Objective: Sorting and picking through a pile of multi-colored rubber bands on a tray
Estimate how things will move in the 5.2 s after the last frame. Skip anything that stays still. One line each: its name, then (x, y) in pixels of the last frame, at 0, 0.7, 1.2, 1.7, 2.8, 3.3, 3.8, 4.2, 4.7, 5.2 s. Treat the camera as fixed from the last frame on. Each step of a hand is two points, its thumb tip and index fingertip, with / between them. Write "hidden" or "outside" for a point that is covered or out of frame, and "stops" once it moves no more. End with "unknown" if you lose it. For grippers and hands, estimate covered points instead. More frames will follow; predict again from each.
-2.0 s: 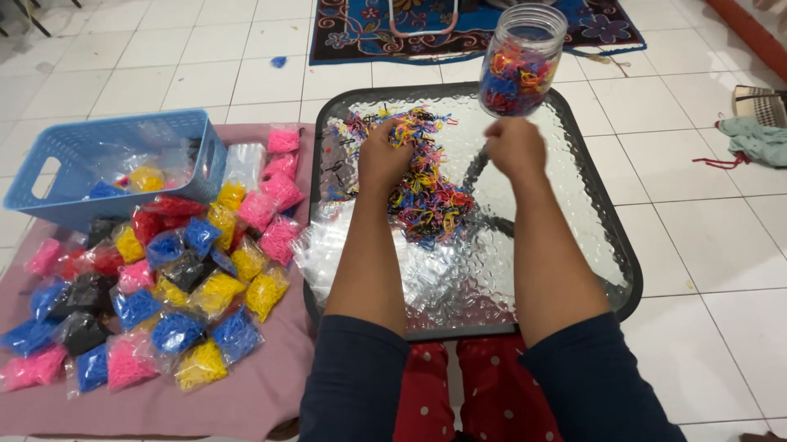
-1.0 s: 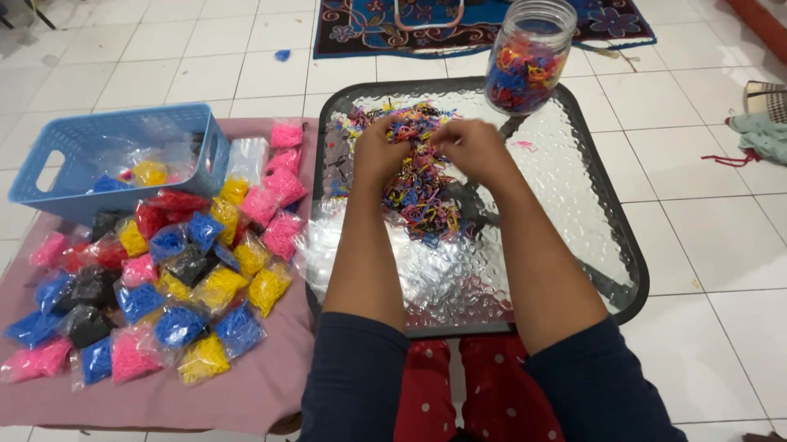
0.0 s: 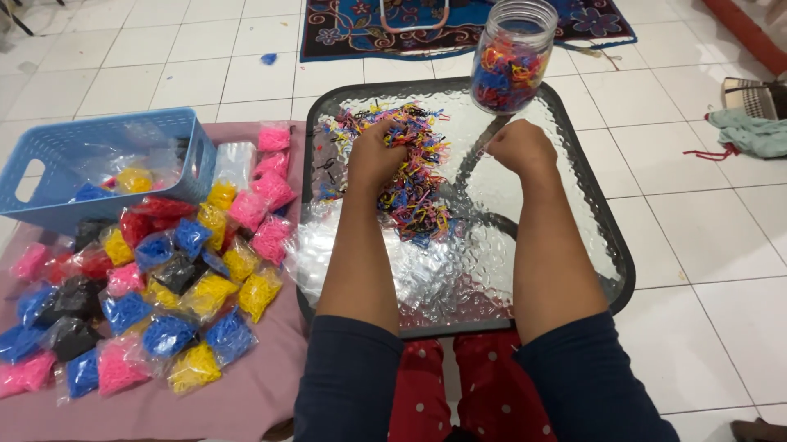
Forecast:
right hand: (491, 150)/(490, 150) (437, 126)/(433, 118) (479, 137)/(478, 132) (489, 141)/(484, 133) (454, 147)/(453, 142) (458, 148)/(454, 141) (461, 152)/(459, 152) (470, 156)/(468, 151) (441, 156)/(439, 149) (420, 204)/(420, 197)

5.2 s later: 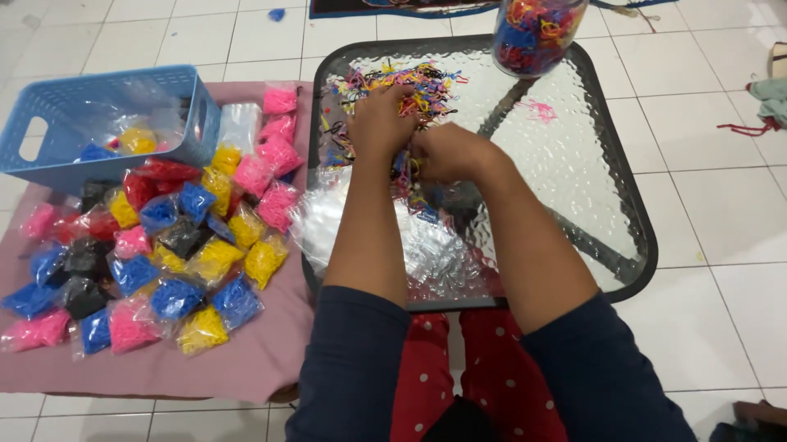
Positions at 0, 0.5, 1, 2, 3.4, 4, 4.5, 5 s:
left hand: (413, 117)/(414, 91) (395, 108)/(400, 86) (410, 110)/(412, 93) (404, 114)/(415, 96) (419, 110)/(413, 92) (417, 111)/(414, 93) (441, 108)/(443, 87) (437, 93)/(433, 98)
right hand: (431, 175)/(432, 168) (415, 167)/(409, 152) (423, 108)/(417, 91) (422, 117)/(406, 106) (500, 109)/(503, 112) (524, 111)/(513, 102) (460, 104)/(453, 94) (444, 116)/(444, 100)

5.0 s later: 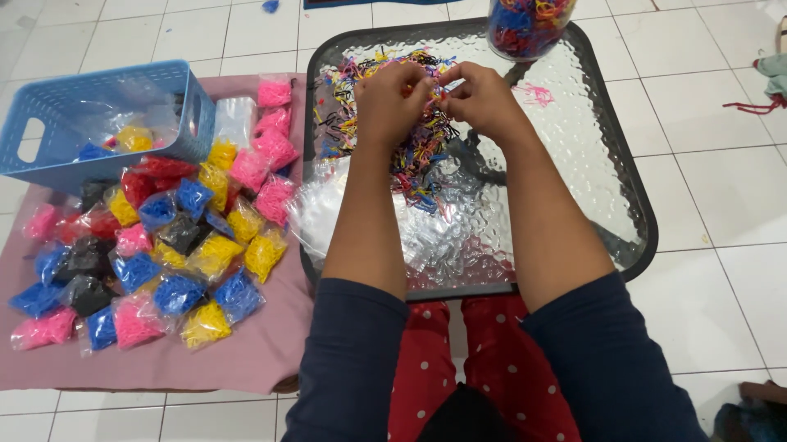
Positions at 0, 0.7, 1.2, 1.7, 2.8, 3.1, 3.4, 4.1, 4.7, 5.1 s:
left hand: (430, 81)/(427, 86) (437, 82)/(437, 81) (391, 69)/(388, 62) (371, 66)/(353, 64) (410, 104)/(405, 78) (405, 105)/(409, 83) (401, 106)/(398, 76) (404, 96)/(409, 78) (411, 99)/(412, 80) (413, 95)/(407, 78)
right hand: (439, 104)/(438, 88) (467, 82)/(463, 76) (431, 191)/(414, 188) (424, 132)/(427, 71) (417, 99)/(402, 73) (426, 81)/(420, 76) (500, 92)/(502, 94) (428, 80)/(418, 63) (420, 90)/(413, 86) (449, 76)/(446, 75)

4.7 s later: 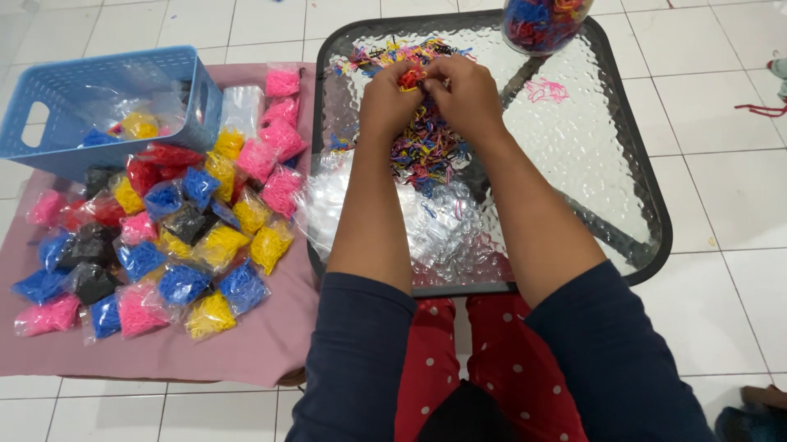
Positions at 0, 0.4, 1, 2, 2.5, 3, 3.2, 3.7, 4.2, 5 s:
left hand: (421, 90)/(422, 71) (423, 87)/(418, 68) (418, 87)/(416, 66) (416, 84)/(424, 68) (433, 76)/(432, 75) (432, 70)/(426, 74) (420, 67)/(417, 71) (413, 59)/(412, 51) (408, 52)/(399, 39) (409, 109)/(426, 66)
right hand: (430, 82)/(424, 77) (461, 67)/(458, 66) (515, 93)/(503, 89) (449, 81)/(439, 77) (444, 72)/(440, 71) (444, 77)/(435, 64) (454, 74)/(442, 56) (531, 86)/(513, 84) (438, 178)/(440, 143) (439, 102)/(414, 76)

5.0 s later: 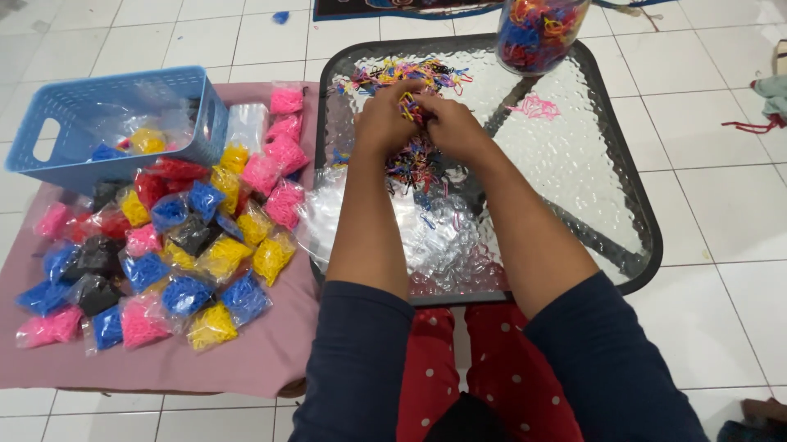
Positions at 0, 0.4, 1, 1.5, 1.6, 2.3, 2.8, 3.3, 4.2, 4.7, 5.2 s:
pink rubber band: hidden hidden hidden hidden hidden hidden hidden (456, 97) (519, 81) (520, 106) (520, 105)
left hand: (406, 128)/(423, 86) (403, 119)/(413, 94) (405, 121)/(401, 76) (405, 120)/(416, 90) (404, 121)/(415, 90) (413, 117)/(404, 77) (408, 120)/(415, 90) stops
right hand: (435, 121)/(411, 96) (437, 95)/(429, 88) (439, 89)/(428, 81) (462, 95)/(453, 92) (460, 103)/(451, 104) (442, 100)/(439, 101) (449, 100)/(442, 95) (459, 97)/(454, 98) (517, 84)/(513, 76) (535, 109)/(528, 114) (532, 107)/(523, 106)

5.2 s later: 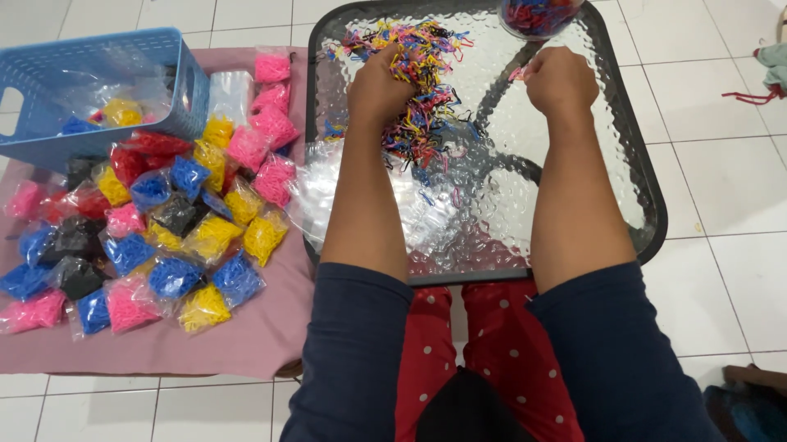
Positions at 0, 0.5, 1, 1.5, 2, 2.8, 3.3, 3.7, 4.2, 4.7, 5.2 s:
pink rubber band: (523, 76) (523, 69) (519, 73) (493, 66) (449, 64) (512, 63) hidden hidden hidden hidden hidden
left hand: (407, 91)/(414, 65) (407, 92)/(415, 63) (408, 93)/(415, 62) (462, 74)/(459, 51) (446, 67)/(439, 77) (425, 51)/(421, 59) (440, 54)/(440, 54) (439, 49)/(441, 39) (441, 117)/(427, 46) (428, 100)/(419, 53) (429, 99)/(417, 54)
right hand: (536, 79)/(526, 77) (551, 71)/(528, 73) (531, 82)/(524, 75) (490, 65)/(493, 57) (458, 61)/(451, 53) (524, 55)/(511, 50) (445, 55)/(436, 47) (515, 55)/(516, 53) (456, 102)/(454, 96) (447, 146)/(450, 159) (458, 151)/(462, 137)

